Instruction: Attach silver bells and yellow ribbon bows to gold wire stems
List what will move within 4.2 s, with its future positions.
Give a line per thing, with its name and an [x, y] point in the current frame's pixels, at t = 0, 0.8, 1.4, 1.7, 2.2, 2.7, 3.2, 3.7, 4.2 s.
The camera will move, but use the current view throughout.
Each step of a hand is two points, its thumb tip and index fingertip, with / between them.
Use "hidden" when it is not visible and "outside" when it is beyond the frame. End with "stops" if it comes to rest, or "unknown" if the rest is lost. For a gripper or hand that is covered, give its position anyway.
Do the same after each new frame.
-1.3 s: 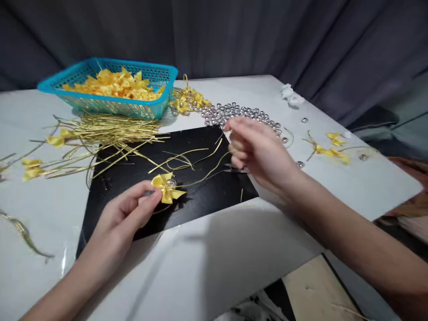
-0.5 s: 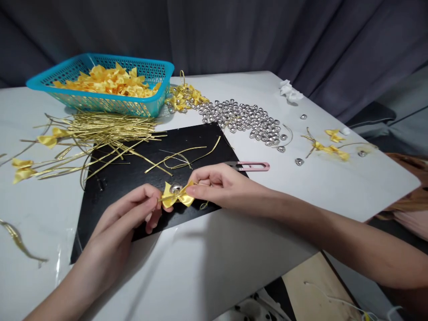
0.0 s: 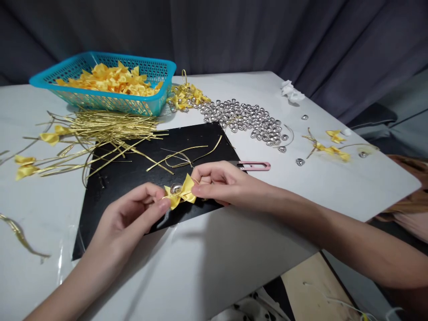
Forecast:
yellow ribbon bow with silver bell and gold loop: [180, 193] [180, 190] [187, 194] [188, 194] [183, 180] [187, 204] [176, 208] [184, 194] [162, 192]
needle with yellow thread: hidden hidden hidden [203, 195] hidden hidden hidden hidden [184, 177]
left hand: [170, 198]/[166, 208] [163, 189]/[159, 206] [182, 208]/[178, 199] [181, 211]/[181, 218] [173, 198]/[171, 191] [175, 205]/[178, 208] [165, 199]/[168, 201] [168, 204]/[165, 200] [152, 179]/[143, 177]
right hand: [181, 198]/[195, 198] [189, 185]/[204, 186] [176, 184]/[194, 195] [177, 179]/[203, 192] [187, 179]/[199, 179] [179, 193]/[187, 197] [180, 208]/[188, 203] [184, 188]/[196, 194] [194, 175]/[202, 184]

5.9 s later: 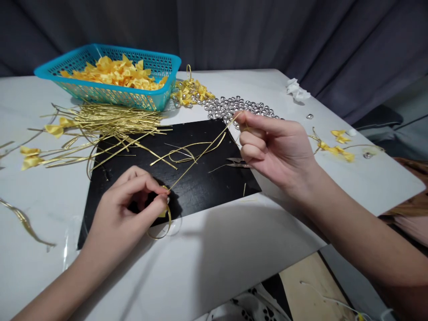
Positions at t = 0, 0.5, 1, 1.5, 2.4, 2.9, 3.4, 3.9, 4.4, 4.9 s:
yellow ribbon bow with silver bell and gold loop: [163, 203] [160, 200] [168, 195] [179, 198] [181, 197] [174, 193] [180, 203] [179, 204] [181, 202] [188, 208]
needle with yellow thread: [201, 155] [204, 163] [201, 170] [194, 173] [201, 200] [201, 189] [195, 187] [191, 185] [188, 183] [187, 184]
left hand: [167, 192]/[164, 200] [175, 189]/[174, 186] [174, 187]/[172, 172] [181, 193]/[176, 179] [191, 206]/[191, 185] [185, 190]/[180, 200] [180, 192]/[179, 205] [182, 194]/[177, 206] [181, 192]/[174, 208] [185, 202]/[181, 216]
right hand: [236, 113]/[238, 124] [218, 141]/[219, 142] [206, 154]/[214, 154] [191, 191]/[194, 196] [184, 187]/[192, 193] [187, 179]/[195, 171] [182, 185]/[186, 175] [183, 200]/[190, 196] [191, 186]/[195, 192] [190, 194]/[161, 182]

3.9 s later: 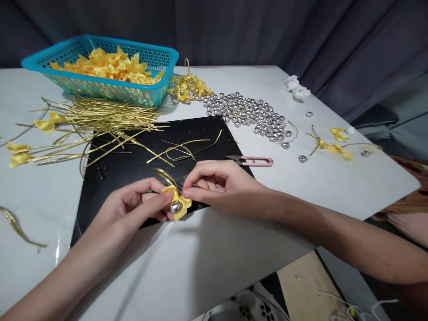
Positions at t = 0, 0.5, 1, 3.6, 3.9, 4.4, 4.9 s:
yellow ribbon bow with silver bell and gold loop: [177, 202] [178, 200] [186, 207] [159, 192] [163, 200] [161, 236] [176, 208]
needle with yellow thread: [189, 183] [186, 182] [184, 182] [247, 172] [251, 167] [233, 185] [211, 206]
left hand: [180, 193]/[174, 205] [178, 191]/[171, 207] [182, 200]/[179, 215] [155, 186]/[140, 200] [154, 188]/[151, 201] [172, 216]/[163, 227] [179, 198]/[176, 196]
right hand: [180, 199]/[188, 195] [189, 185]/[193, 190] [187, 192]/[157, 180] [404, 91]/[389, 142] [387, 101]/[339, 146] [193, 247]/[180, 252] [195, 216]/[177, 221]

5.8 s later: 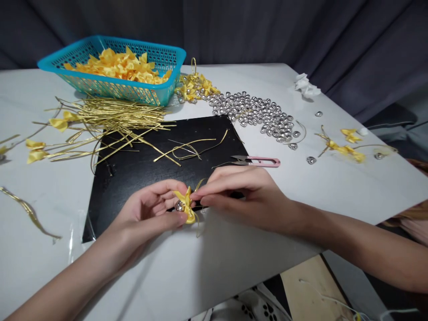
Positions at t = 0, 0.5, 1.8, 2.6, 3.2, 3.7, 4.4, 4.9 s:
yellow ribbon bow with silver bell and gold loop: [185, 205] [186, 196] [184, 209] [160, 207] [158, 192] [152, 190] [158, 196] [159, 196]
needle with yellow thread: [200, 225] [242, 164] [239, 166] [228, 162] [228, 147] stops
pink thread snips: [256, 161] [256, 161] [256, 161] [256, 161] [259, 154] [200, 211] [186, 201] [188, 196]
left hand: [192, 213]/[191, 191] [194, 201]/[188, 192] [191, 209]/[190, 211] [191, 205]/[184, 217] [167, 183]/[165, 192] [175, 179]/[174, 187] [186, 201]/[181, 185] [187, 201]/[185, 184]
right hand: [202, 202]/[191, 205] [291, 89]/[285, 91] [318, 72]/[319, 76] [267, 113]/[269, 114] [275, 158]/[268, 165] [196, 215]/[197, 235] [183, 201]/[187, 226] [186, 194]/[192, 216]

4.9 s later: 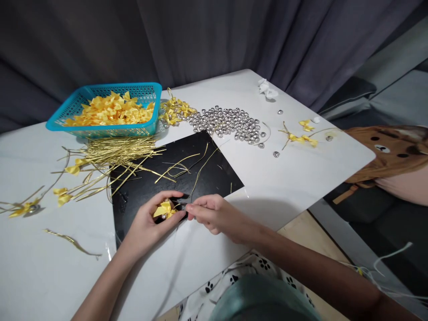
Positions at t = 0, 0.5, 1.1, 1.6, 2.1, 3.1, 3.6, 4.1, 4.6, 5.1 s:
yellow ribbon bow with silver bell and gold loop: [165, 210] [182, 213] [185, 226] [189, 226] [189, 229] [189, 234] stops
pink thread snips: [185, 205] [193, 193] [198, 189] [236, 175] [202, 221] [201, 225] [205, 221] [198, 227] stops
left hand: [185, 209]/[182, 196] [182, 206]/[183, 204] [186, 210]/[195, 217] [193, 224]/[197, 211] [193, 227]/[197, 207] [195, 231]/[199, 207] [195, 232]/[200, 208] [197, 234]/[200, 208] stops
right hand: [183, 204]/[190, 219] [193, 191]/[200, 206] [200, 187]/[206, 202] [236, 175]/[244, 187] [203, 225]/[217, 231] [201, 232]/[215, 235] [203, 234]/[220, 229] [198, 235]/[221, 232] [195, 234]/[217, 235] [193, 235]/[214, 235]

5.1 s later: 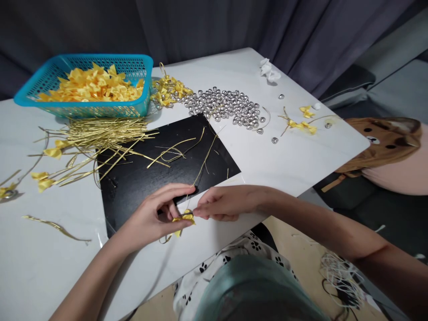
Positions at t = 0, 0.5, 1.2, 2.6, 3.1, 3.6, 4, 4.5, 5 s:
yellow ribbon bow with silver bell and gold loop: [183, 220] [183, 220] [184, 221] [183, 219] [184, 205] [184, 191] [184, 182] [172, 203] [157, 192]
pink thread snips: [191, 212] [190, 213] [191, 212] [190, 207] [211, 172] [220, 172] stops
left hand: [191, 220]/[196, 193] [191, 221]/[196, 193] [191, 219]/[196, 189] [191, 218]/[191, 174] [187, 199]/[183, 189] [180, 192]/[171, 185] [183, 190]/[178, 192] [162, 188]/[173, 190] [162, 175]/[163, 190]
right hand: [188, 218]/[209, 219] [186, 220]/[208, 219] [189, 216]/[210, 219] [190, 207]/[211, 213] [209, 174]/[212, 168] [185, 183]/[188, 189] [180, 187]/[183, 185] [185, 198]/[191, 201] [202, 170]/[204, 174]

